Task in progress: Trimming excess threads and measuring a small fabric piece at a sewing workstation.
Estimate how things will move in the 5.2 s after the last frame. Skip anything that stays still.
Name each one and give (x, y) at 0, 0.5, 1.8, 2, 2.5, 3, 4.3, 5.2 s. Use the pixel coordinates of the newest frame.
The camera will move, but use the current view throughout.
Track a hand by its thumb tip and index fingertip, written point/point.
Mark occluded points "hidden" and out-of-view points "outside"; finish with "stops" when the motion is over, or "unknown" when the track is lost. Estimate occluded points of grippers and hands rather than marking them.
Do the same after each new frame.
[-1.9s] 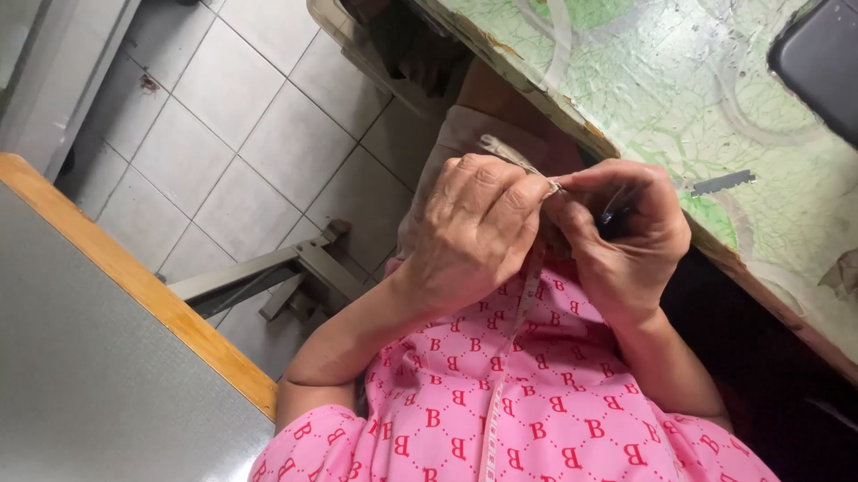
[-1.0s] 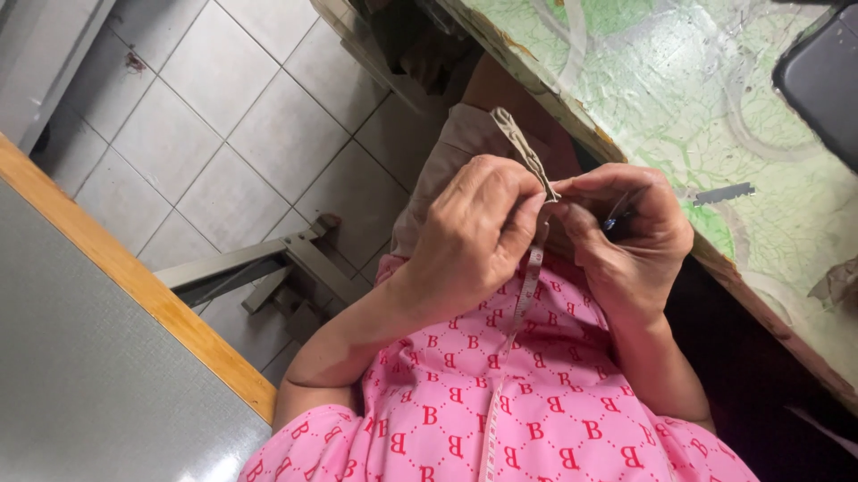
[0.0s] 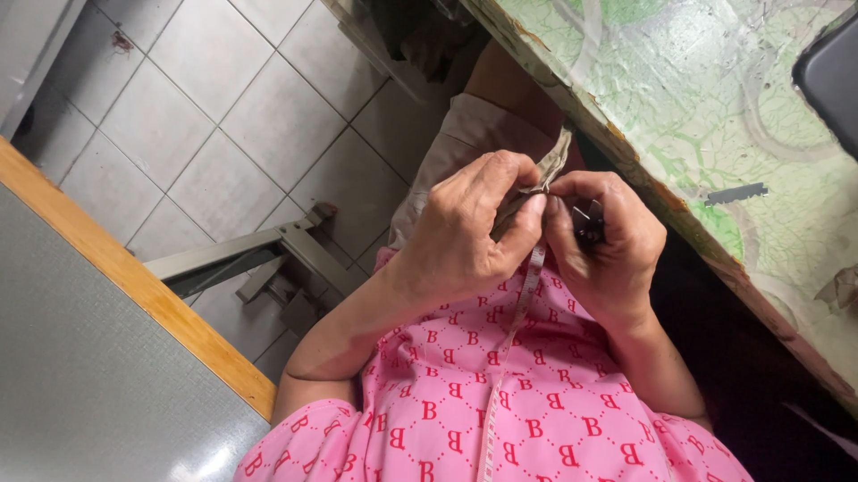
small khaki fabric piece: (547, 174) (518, 222) (540, 208) (545, 192) (549, 187) (561, 191) (553, 194) (550, 176)
blue thread snips: (590, 228) (594, 221) (844, 193) (826, 207) (841, 219) stops
half razor blade: (736, 194) (736, 194) (736, 194) (736, 194) (699, 227) (580, 199) (561, 193) (578, 162)
left hand: (532, 198)/(534, 184) (530, 202)/(523, 203) (530, 189)/(533, 191) (532, 194)/(532, 197) (540, 185)/(535, 191) (551, 191)/(545, 194) (544, 188)/(546, 194) (552, 191)/(552, 176)
right hand: (554, 195)/(559, 195) (548, 205)/(551, 212) (828, 205)/outside (824, 197)/outside (709, 216)/(709, 216) (595, 204)/(595, 193) (553, 211)/(567, 203) (569, 184)/(570, 180)

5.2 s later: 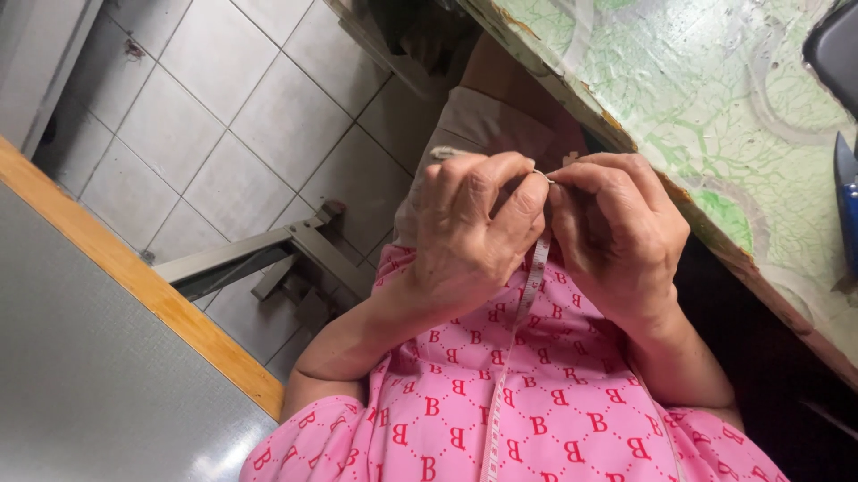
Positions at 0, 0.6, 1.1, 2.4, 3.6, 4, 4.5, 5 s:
small khaki fabric piece: (540, 175) (519, 152) (528, 178) (526, 184) (437, 158) (415, 175) (543, 259) (540, 255)
half razor blade: (570, 159) (558, 162) (565, 180) hidden hidden hidden hidden hidden
left hand: (542, 191)/(542, 175) (524, 189)/(522, 192) (530, 214)/(533, 216) (492, 187)/(499, 184) (549, 152)/(552, 129) (532, 174)/(531, 155) (543, 194)/(546, 184) (528, 188)/(529, 184)
right hand: (561, 182)/(562, 178) (544, 200)/(542, 182) (559, 213)/(552, 211) (557, 197)/(577, 174) (578, 129)/(579, 126) (561, 147)/(558, 152) (578, 160)/(577, 169) (558, 167)/(555, 181)

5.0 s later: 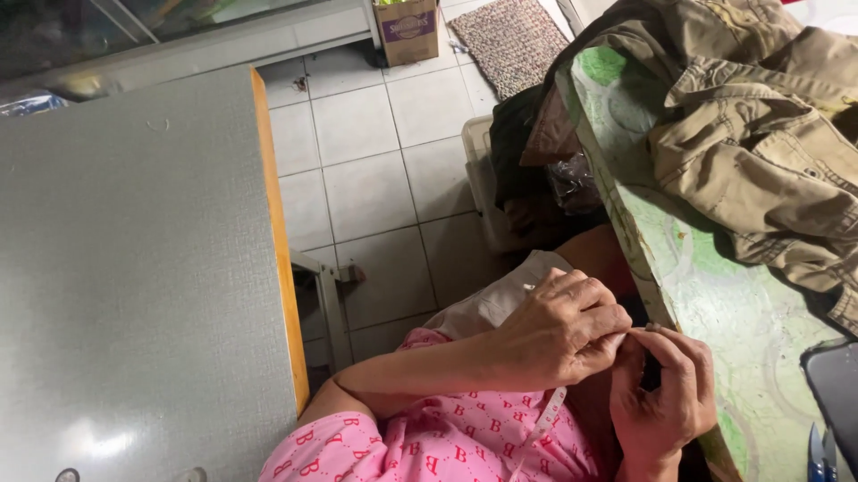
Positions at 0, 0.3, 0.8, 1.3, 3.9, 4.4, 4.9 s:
small khaki fabric piece: (594, 383) (595, 379) (532, 278) (530, 289) hidden hidden hidden
left hand: (620, 329)/(625, 326) (621, 329)/(632, 321) (617, 306)/(620, 310) (619, 317)/(626, 316) (614, 272)/(614, 261) (628, 264)/(627, 257) (593, 269)/(592, 266)
right hand: (641, 328)/(636, 336) (643, 323)/(641, 326) (634, 300)/(634, 303) (658, 305)/(654, 306) unknown

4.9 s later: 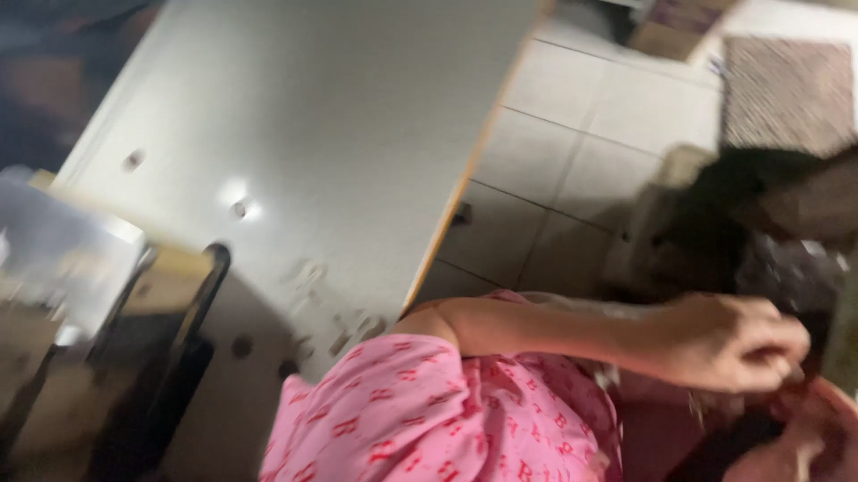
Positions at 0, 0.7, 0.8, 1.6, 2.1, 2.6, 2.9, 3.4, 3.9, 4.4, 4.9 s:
small khaki fabric piece: hidden (798, 392) (792, 389) (788, 389) (791, 394) (768, 392) (732, 432) (780, 393) (793, 403) (785, 403) (784, 400)
half razor blade: hidden (807, 400) (794, 393) (787, 393) (788, 407) (798, 410) (760, 395) (828, 415) (778, 414) (766, 408) (761, 403)
left hand: (782, 374)/(782, 372) (789, 381)/(792, 379) (785, 380)/(790, 379) (778, 382)/(788, 381) (786, 383)/(787, 385) (764, 388)/(767, 394) (765, 398)/(765, 404) (762, 383)/(767, 386) (774, 393)/(780, 397) (766, 392)/(773, 394) (763, 390)/(769, 391)
right hand: (801, 410)/(817, 393) (796, 410)/(822, 421) (789, 405)/(809, 414) (779, 401)/(798, 408) (778, 414)/(793, 426) (782, 405)/(780, 403) (759, 410)/(747, 405) (800, 420)/(799, 408) (772, 421)/(792, 431) (759, 413)/(780, 424) (754, 407)/(774, 416)

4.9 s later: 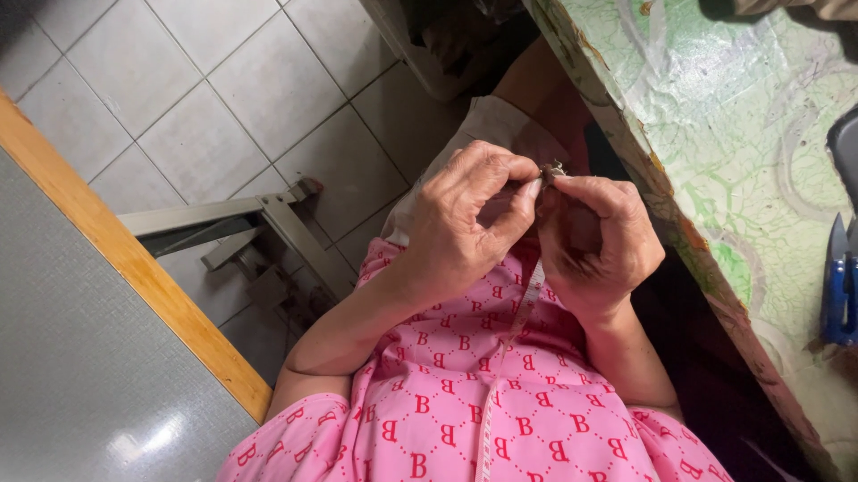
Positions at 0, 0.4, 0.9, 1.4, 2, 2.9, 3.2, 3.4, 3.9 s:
half razor blade: (550, 181) (560, 182) (557, 186) (612, 171) (576, 172) (622, 197) (584, 215) (573, 190) (566, 186)
right hand: (552, 185)/(564, 186) (562, 190)/(577, 190) (566, 190)/(568, 193) (605, 197)/(593, 187) (559, 187)/(558, 184) (610, 204)/(614, 189) (592, 194)/(586, 192) (578, 193)/(593, 185) (571, 195)/(583, 194)

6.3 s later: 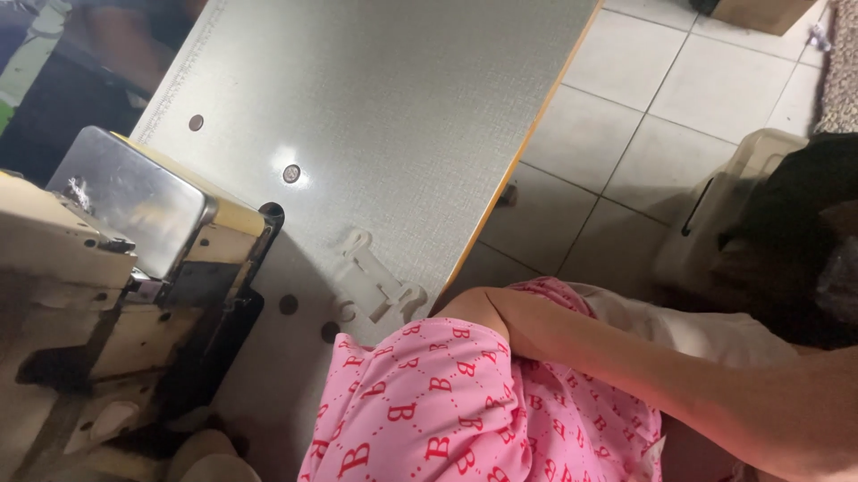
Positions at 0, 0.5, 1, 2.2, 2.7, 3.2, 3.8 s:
small khaki fabric piece: hidden hidden outside outside outside outside (851, 475)
half razor blade: hidden hidden hidden (856, 481) (847, 460) (854, 459) outside

